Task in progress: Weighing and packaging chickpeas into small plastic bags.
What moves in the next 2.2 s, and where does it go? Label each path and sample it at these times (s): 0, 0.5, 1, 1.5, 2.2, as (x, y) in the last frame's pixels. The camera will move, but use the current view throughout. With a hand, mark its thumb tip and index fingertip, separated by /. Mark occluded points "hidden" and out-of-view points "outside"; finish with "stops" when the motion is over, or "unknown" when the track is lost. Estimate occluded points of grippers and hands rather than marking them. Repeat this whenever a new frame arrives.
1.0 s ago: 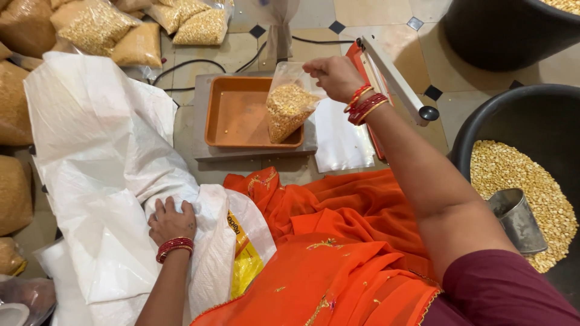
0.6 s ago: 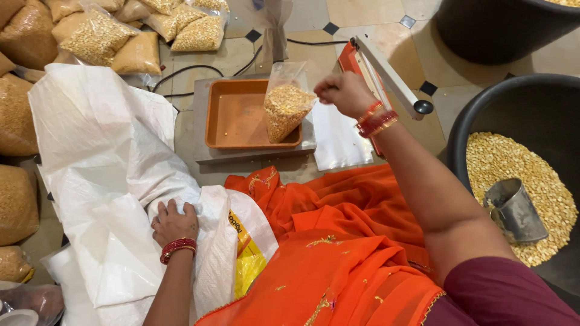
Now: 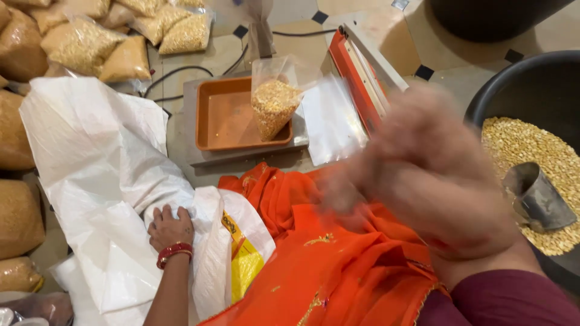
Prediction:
open clear plastic bag of chickpeas: (274, 101) (274, 101) (274, 101) (285, 97) (283, 101)
left hand: (181, 209)/(166, 204) (169, 203)/(153, 198) (265, 123)/(262, 102) (293, 118)/(286, 118) (292, 117)/(283, 116)
right hand: (360, 155)/(367, 141) (332, 148)/(333, 144) (325, 150)/(323, 148) (328, 151)/(324, 147) (328, 145)/(326, 141)

